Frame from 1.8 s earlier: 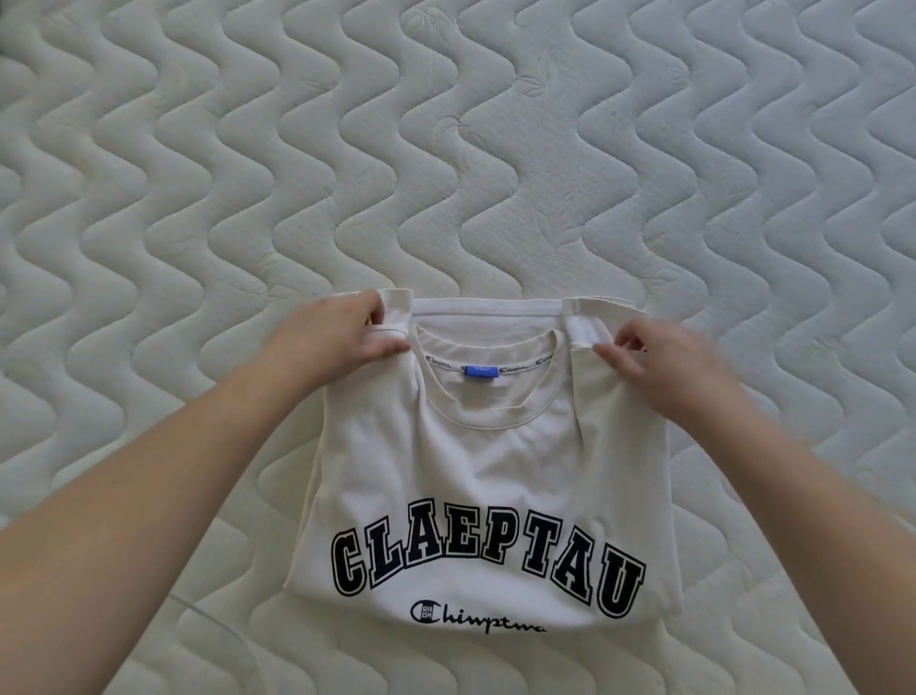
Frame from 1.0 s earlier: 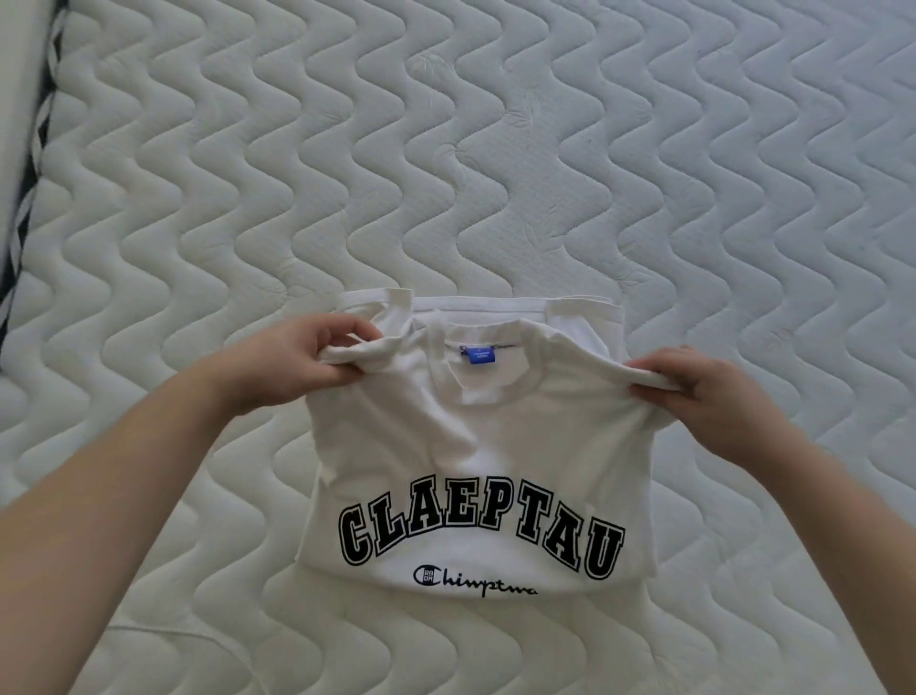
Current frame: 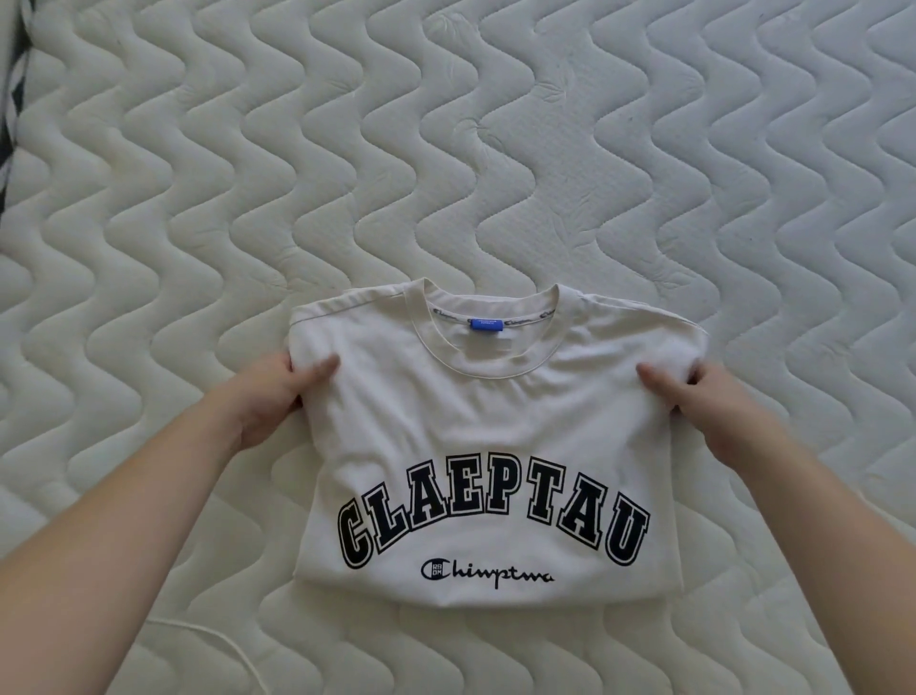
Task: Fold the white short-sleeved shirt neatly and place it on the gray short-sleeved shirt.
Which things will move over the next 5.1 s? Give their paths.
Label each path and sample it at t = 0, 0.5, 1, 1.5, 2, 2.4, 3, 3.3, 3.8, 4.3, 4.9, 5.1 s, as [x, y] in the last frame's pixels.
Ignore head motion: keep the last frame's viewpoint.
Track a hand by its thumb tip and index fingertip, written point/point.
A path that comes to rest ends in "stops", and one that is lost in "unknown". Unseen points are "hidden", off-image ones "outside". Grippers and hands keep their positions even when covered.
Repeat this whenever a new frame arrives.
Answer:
white printed short-sleeved shirt: [492, 447] [496, 444] [496, 439] [497, 440] [499, 444] [501, 463] outside hidden hidden hidden hidden hidden
left hand: [344, 347]/[347, 352] [335, 336]/[315, 324] [331, 297]/[335, 291] [381, 400]/[366, 377] [369, 403]/[376, 388] [365, 422]/[342, 387] outside/[205, 665] unknown
right hand: [637, 362]/[638, 366] [666, 351]/[692, 348] [694, 328]/[681, 326] [612, 406]/[631, 380] [626, 409]/[636, 394] [651, 423]/[669, 413] outside unknown

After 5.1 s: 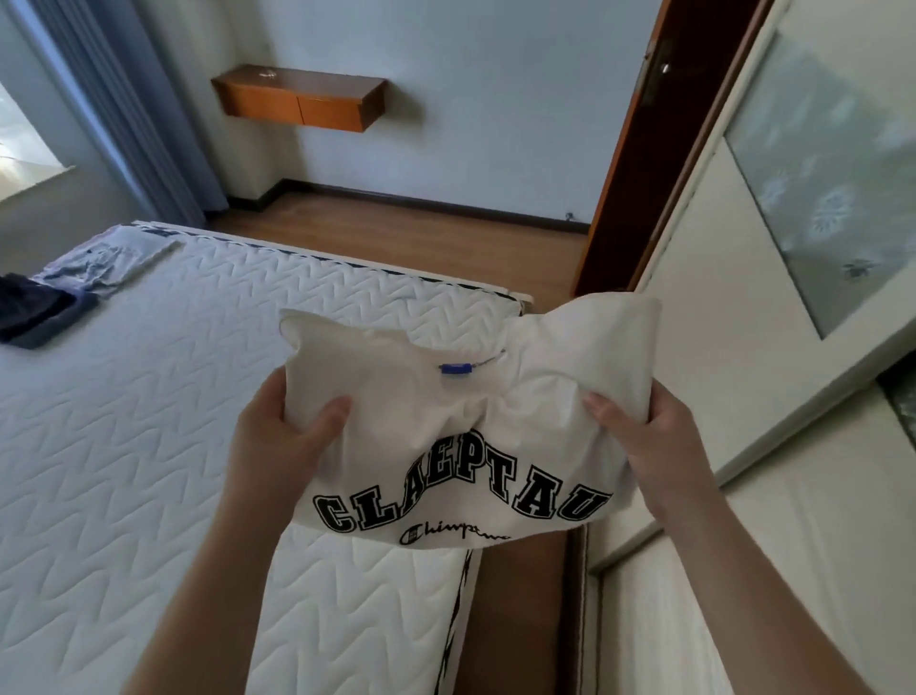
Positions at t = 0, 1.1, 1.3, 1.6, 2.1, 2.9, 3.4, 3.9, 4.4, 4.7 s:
white printed short-sleeved shirt: [469, 427] [611, 263] [608, 228] [595, 195] [581, 147] [554, 123] [537, 109] [534, 97] [487, 95] [437, 84]
left hand: [345, 400]/[327, 371] [529, 223]/[511, 207] [535, 196]/[522, 175] [534, 166]/[524, 154] [524, 125]/[519, 114] [516, 114]/[505, 104] [504, 110]/[488, 106] [502, 96]/[487, 96] [456, 99]/[443, 98] [408, 86]/[394, 86]
right hand: [585, 392]/[598, 367] [696, 244]/[712, 236] [683, 210]/[697, 200] [659, 176]/[671, 168] [638, 131]/[649, 128] [589, 111]/[595, 101] [561, 92]/[564, 99] [553, 84]/[554, 86] [501, 75]/[498, 79] [450, 62]/[445, 69]

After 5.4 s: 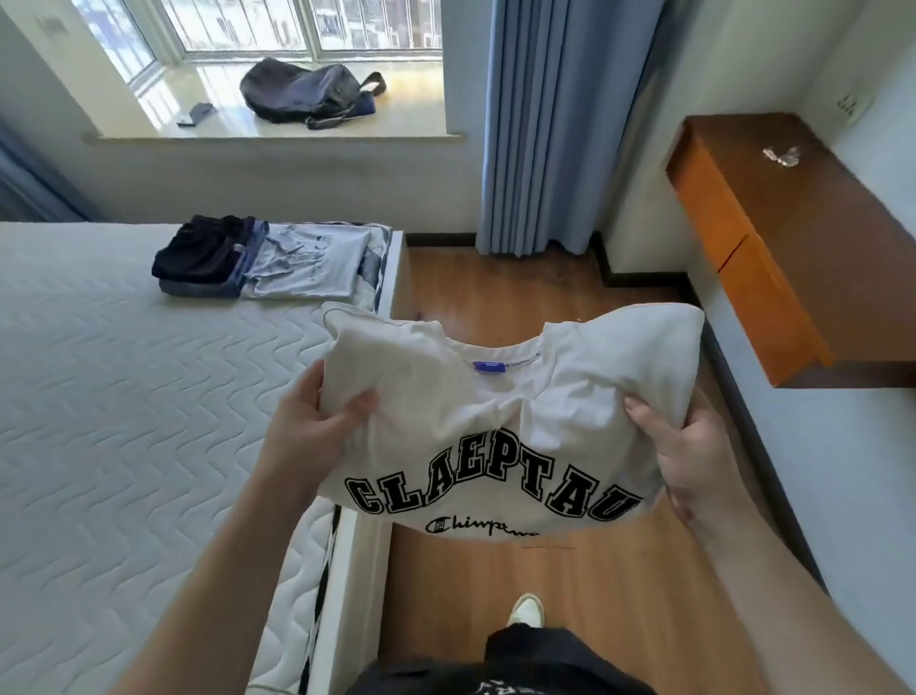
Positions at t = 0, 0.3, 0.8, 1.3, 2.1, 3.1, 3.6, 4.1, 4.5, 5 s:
white printed short-sleeved shirt: [504, 427] [478, 310] [430, 204] [443, 134] [342, 141] [308, 234] [310, 244] [304, 261] [302, 258] [300, 248]
left hand: [374, 394]/[359, 357] [362, 294]/[347, 269] [344, 191]/[330, 169] [377, 142]/[363, 128] [304, 161]/[285, 164] [295, 276]/[276, 276] [276, 276]/[277, 285] [243, 302]/[237, 310] [307, 284]/[310, 300] [313, 300]/[320, 303]
right hand: [628, 396]/[638, 375] [569, 276]/[577, 260] [499, 171]/[508, 162] [485, 110]/[487, 96] [365, 118]/[357, 105] [318, 204]/[306, 201] [299, 211]/[295, 214] [280, 221]/[279, 224] [319, 220]/[341, 226] [338, 209]/[345, 206]

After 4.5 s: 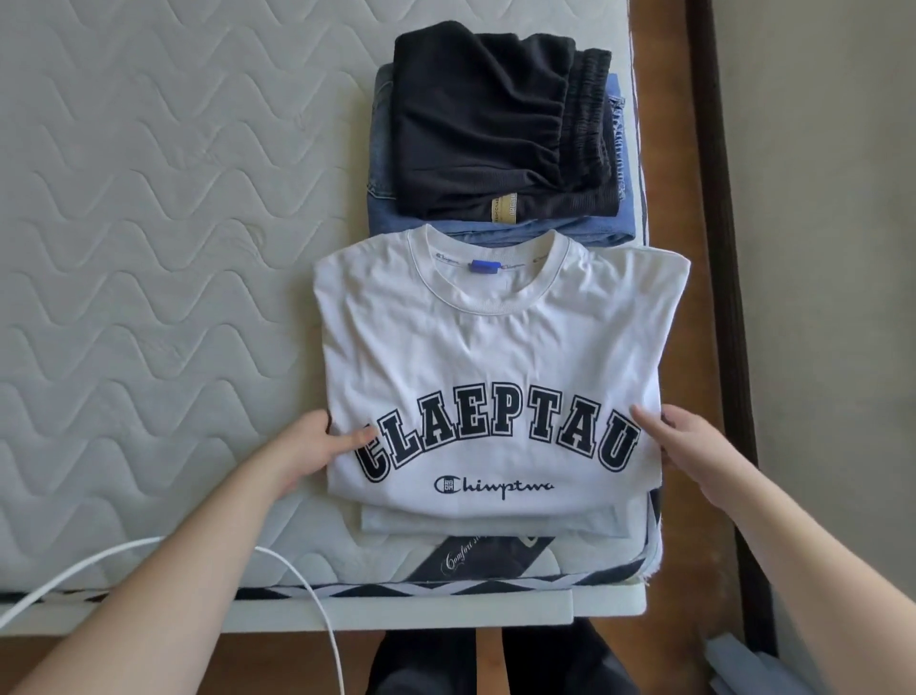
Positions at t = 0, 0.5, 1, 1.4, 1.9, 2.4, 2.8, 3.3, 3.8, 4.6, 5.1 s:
white printed short-sleeved shirt: [495, 378] [500, 386] [492, 399] [494, 396] [494, 397] [497, 386] [493, 395] [502, 397] [524, 398] [515, 393] [507, 396]
left hand: [376, 432]/[367, 428] [326, 461]/[321, 477] [332, 385]/[326, 382] [334, 280]/[333, 306] [347, 271]/[354, 275] [372, 259]/[375, 260] [364, 265]/[362, 252] [614, 280]/[623, 237] [597, 312]/[588, 296] [618, 271]/[613, 258] [635, 284]/[634, 279]
right hand: [626, 408]/[646, 444] [670, 469]/[685, 490] [654, 393]/[681, 377] [666, 304]/[655, 316] [655, 286]/[641, 286] [665, 279]/[641, 291] [645, 273]/[641, 276] [651, 309]/[635, 305] [627, 339]/[638, 335] [627, 304]/[626, 318] [627, 432]/[647, 448]

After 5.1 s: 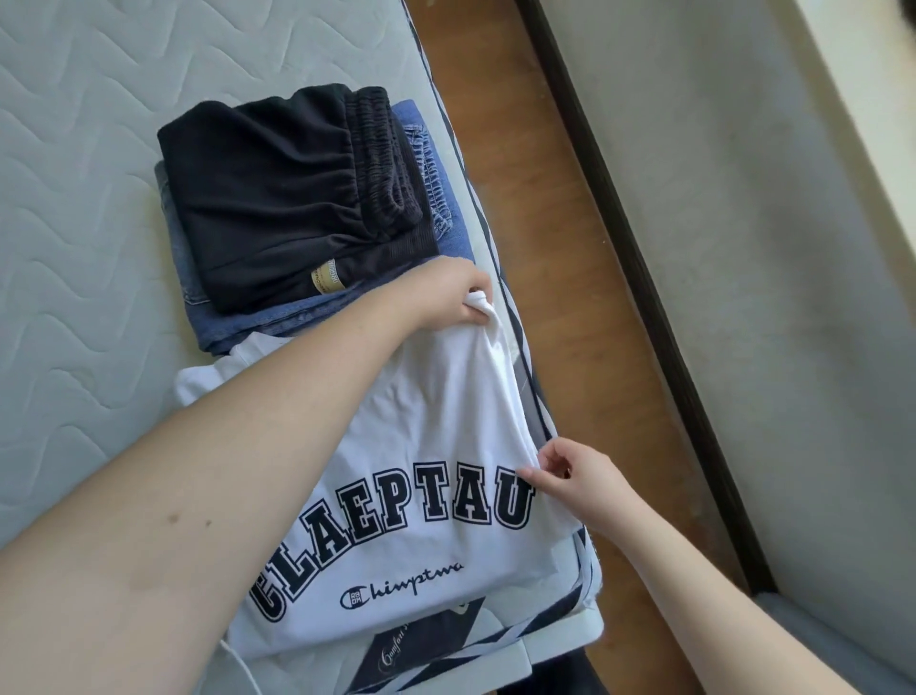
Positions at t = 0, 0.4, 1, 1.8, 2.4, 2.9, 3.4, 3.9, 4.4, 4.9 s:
white printed short-sleeved shirt: [384, 473] [384, 466] [389, 466] [384, 468] [364, 484] [346, 490] [352, 482] [361, 470] [366, 466] [391, 457]
left hand: [484, 313]/[483, 307] [496, 301]/[484, 297] [501, 289]/[496, 292] [222, 403]/[167, 380] [200, 406]/[198, 410] [236, 473]/[229, 464] [210, 465]/[220, 481] [254, 510]/[241, 532] [227, 567]/[217, 583] [329, 449]/[302, 403]
right hand: [518, 467]/[546, 475] [536, 499]/[559, 490] [574, 503]/[589, 498] [447, 365]/[464, 316] [216, 384]/[206, 350] [193, 370]/[213, 363] [185, 379]/[203, 376] [222, 438]/[209, 390] [290, 443]/[283, 390] [382, 414]/[397, 361]

